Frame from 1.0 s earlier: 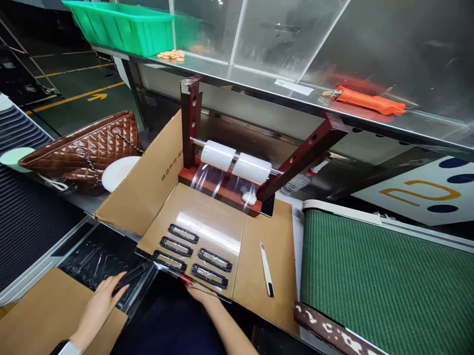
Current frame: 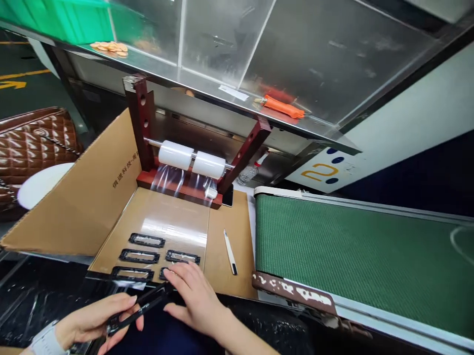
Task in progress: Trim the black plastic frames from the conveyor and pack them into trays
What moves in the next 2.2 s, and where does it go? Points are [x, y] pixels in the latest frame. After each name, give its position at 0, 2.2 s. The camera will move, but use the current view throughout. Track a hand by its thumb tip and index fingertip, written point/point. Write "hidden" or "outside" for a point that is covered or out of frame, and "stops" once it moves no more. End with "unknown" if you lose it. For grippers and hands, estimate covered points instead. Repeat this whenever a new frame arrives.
right hand: [165, 312]/[164, 277] [472, 282]/outside

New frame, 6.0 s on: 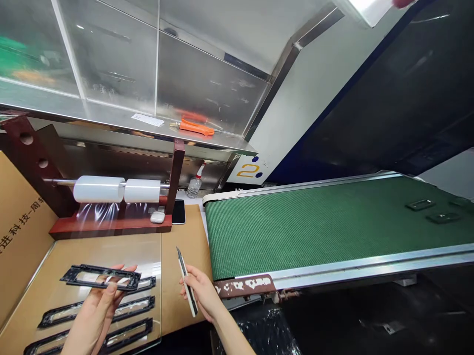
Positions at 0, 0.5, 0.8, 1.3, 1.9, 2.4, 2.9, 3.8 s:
white utility knife: [187, 282] [184, 282] [187, 281] [194, 295] [223, 247] [247, 249] [257, 264] [260, 271]
black plastic frame: [101, 278] [103, 278] [104, 282] [129, 273] [138, 252] [163, 249] [173, 254] [208, 265]
left hand: [115, 274]/[121, 266] [119, 282]/[121, 262] [121, 287]/[121, 264] [145, 277]/[142, 256] [158, 254]/[150, 243] [178, 253]/[169, 244] [186, 254]/[180, 246] [216, 270]/[209, 251]
right hand: [183, 275]/[177, 267] [195, 285]/[179, 275] [199, 284]/[182, 274] [201, 305]/[185, 286] [233, 250]/[222, 237] [254, 252]/[243, 240] [261, 260]/[248, 249] [274, 283]/[261, 284]

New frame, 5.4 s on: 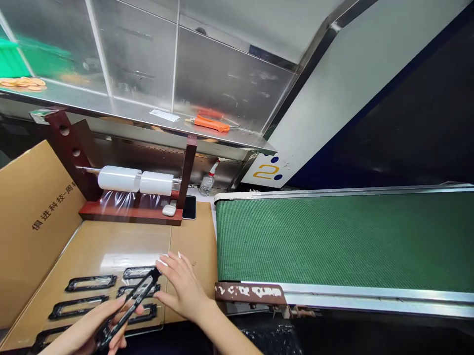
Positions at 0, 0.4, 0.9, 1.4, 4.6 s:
black plastic frame: [130, 307] [114, 271] [103, 267] [104, 264] [98, 266]
left hand: [125, 294]/[138, 316] [65, 244]/[79, 245] [79, 242]/[96, 243] [99, 282]/[106, 263] [100, 277]/[121, 249]
right hand: [157, 296]/[155, 266] [125, 280]/[127, 265] [113, 271]/[115, 261] [115, 270]/[118, 258] [176, 298]/[172, 273]

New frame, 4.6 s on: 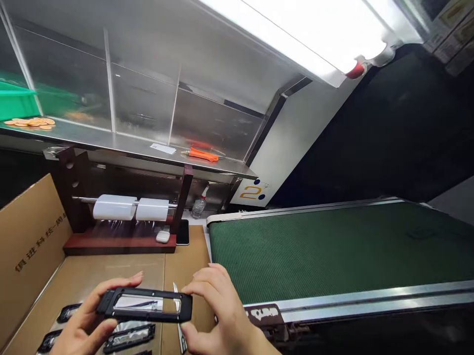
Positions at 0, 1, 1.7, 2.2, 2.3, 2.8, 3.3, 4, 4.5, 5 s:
white utility knife: [180, 323] [177, 313] [197, 301] [218, 298] [224, 296] [255, 285] [262, 290] [269, 294] [258, 290] [257, 274]
black plastic frame: [145, 306] hidden [116, 298] [145, 291] [153, 288] [194, 271] [210, 271] [201, 276] [203, 297] [199, 285]
right hand: [189, 319]/[186, 293] [182, 316]/[179, 299] [201, 305]/[188, 286] [226, 298]/[209, 284] [233, 297]/[216, 284] [260, 290]/[241, 277] [267, 292]/[252, 276] [262, 298]/[254, 281] [252, 287]/[247, 286] [252, 275]/[246, 269]

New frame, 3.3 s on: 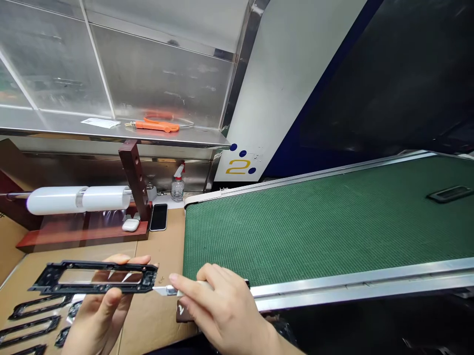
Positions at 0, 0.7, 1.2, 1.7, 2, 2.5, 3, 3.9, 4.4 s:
white utility knife: [185, 292] [196, 297] [174, 296] [186, 270] [181, 283] [162, 313] [183, 256] [110, 279] [110, 279]
black plastic frame: [95, 278] [88, 284] [71, 316] [74, 300] [75, 290] [91, 279] [53, 280] [31, 347] outside
left hand: [117, 280]/[121, 259] [112, 290]/[115, 263] [124, 305]/[115, 275] unknown
right hand: [185, 297]/[172, 276] [180, 304]/[178, 280] [166, 291]/[156, 291] [182, 270]/[175, 264] [167, 277]/[158, 272] [159, 281]/[153, 275] [162, 252]/[171, 253] outside/[63, 319] outside/[47, 335]

